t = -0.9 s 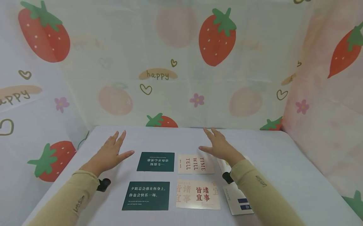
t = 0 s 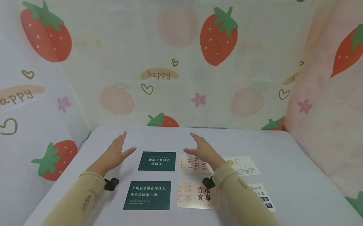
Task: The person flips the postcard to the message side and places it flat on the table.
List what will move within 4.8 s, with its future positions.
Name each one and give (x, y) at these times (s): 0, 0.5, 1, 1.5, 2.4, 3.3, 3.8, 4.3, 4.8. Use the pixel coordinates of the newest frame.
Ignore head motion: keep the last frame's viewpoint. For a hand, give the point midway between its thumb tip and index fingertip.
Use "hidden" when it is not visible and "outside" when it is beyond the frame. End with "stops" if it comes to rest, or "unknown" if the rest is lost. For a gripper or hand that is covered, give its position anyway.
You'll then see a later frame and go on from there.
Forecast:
right hand: (185, 140) (179, 142) (177, 146) (176, 150) (174, 153) stops

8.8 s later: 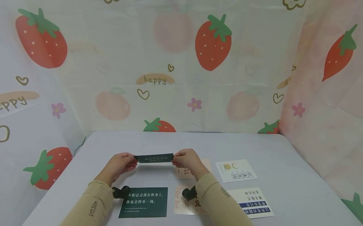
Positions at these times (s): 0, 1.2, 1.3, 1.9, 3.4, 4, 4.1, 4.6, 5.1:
dark green postcard with white back: (154, 158) (155, 159) (155, 159) (155, 160) (154, 165) (153, 168) stops
left hand: (137, 154) (139, 154) (139, 154) (138, 155) (137, 159) stops
right hand: (172, 155) (172, 154) (172, 154) (172, 155) (170, 162) (170, 165) stops

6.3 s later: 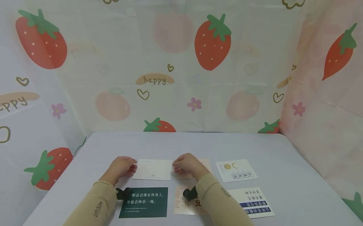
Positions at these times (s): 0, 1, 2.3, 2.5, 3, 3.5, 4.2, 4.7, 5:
left hand: (137, 158) (151, 155) (166, 156) (168, 157) (169, 158) (170, 158) (168, 157) (170, 158) (172, 159)
right hand: (172, 162) (191, 156) (206, 157) (207, 157) (207, 158) (205, 159) stops

